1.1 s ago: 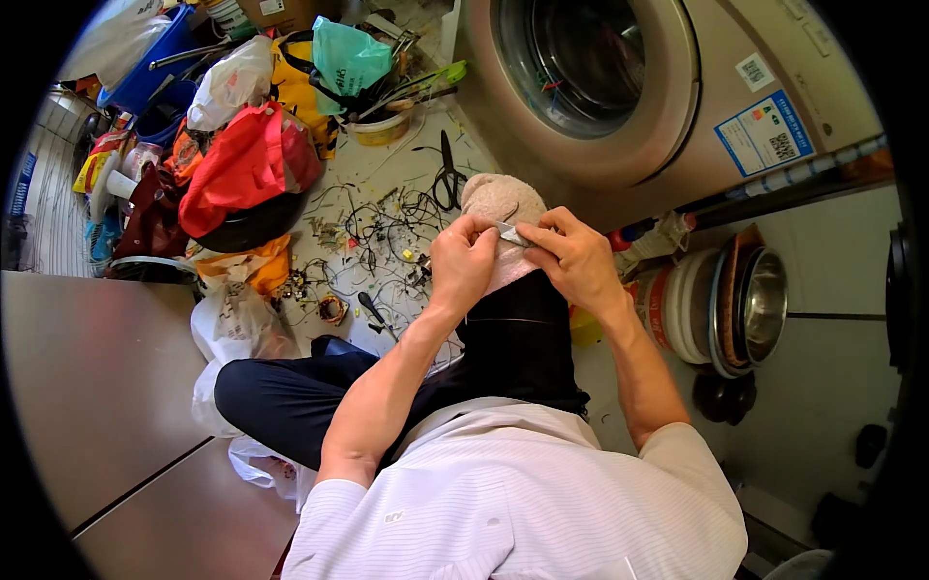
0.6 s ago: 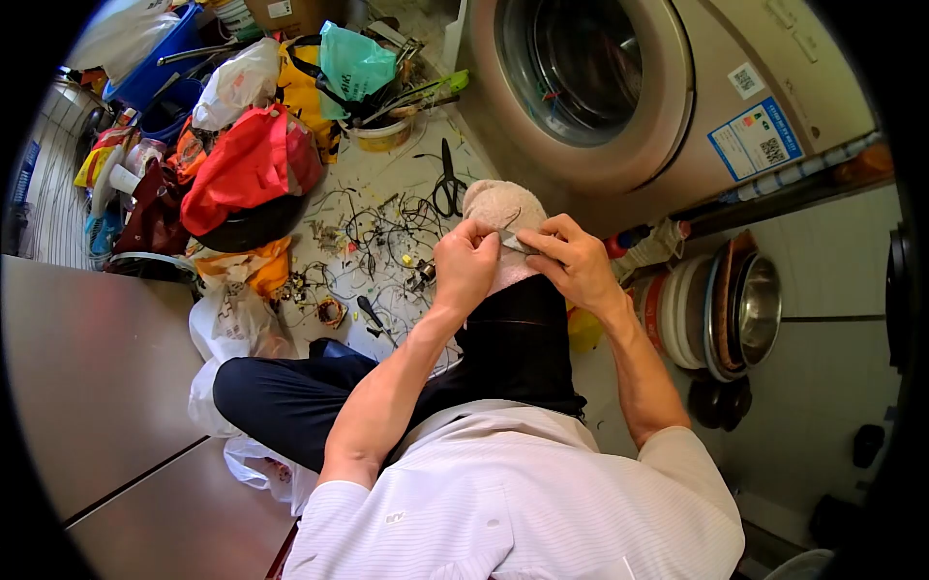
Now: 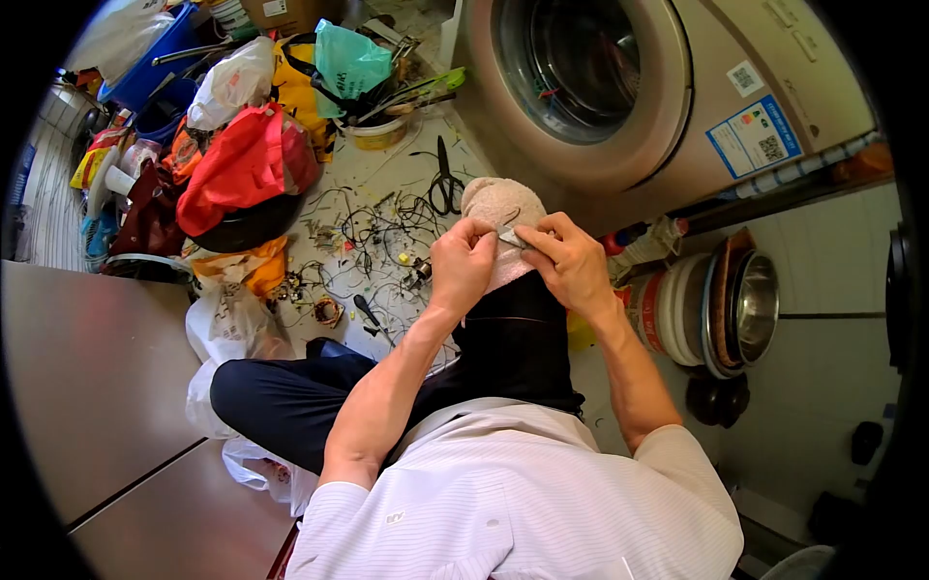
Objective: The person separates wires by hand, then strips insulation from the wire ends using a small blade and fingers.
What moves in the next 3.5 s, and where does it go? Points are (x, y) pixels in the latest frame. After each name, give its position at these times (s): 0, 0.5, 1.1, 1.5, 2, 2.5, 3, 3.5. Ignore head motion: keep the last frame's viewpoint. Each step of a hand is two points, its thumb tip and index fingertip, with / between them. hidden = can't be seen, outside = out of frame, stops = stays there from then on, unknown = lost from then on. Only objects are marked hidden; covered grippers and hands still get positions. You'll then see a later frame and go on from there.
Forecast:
small utility knife: (517, 239) (522, 240) (529, 242) (544, 241) (520, 218) (511, 222) (505, 222) (514, 220)
short thin wire: (504, 223) (505, 228) (467, 235) (503, 229) (499, 224) (492, 228) (488, 239) (478, 238)
left hand: (490, 235)/(492, 235) (486, 244)/(487, 246) (438, 234)/(440, 236) (486, 228)/(482, 227) (501, 238)/(493, 222) (483, 231)/(486, 227) (481, 248)/(486, 247) (459, 245)/(463, 243)
right hand: (530, 254)/(524, 232) (535, 256)/(530, 231) (541, 256)/(537, 232) (542, 255)/(540, 229) (519, 225)/(516, 208) (509, 232)/(506, 216) stops

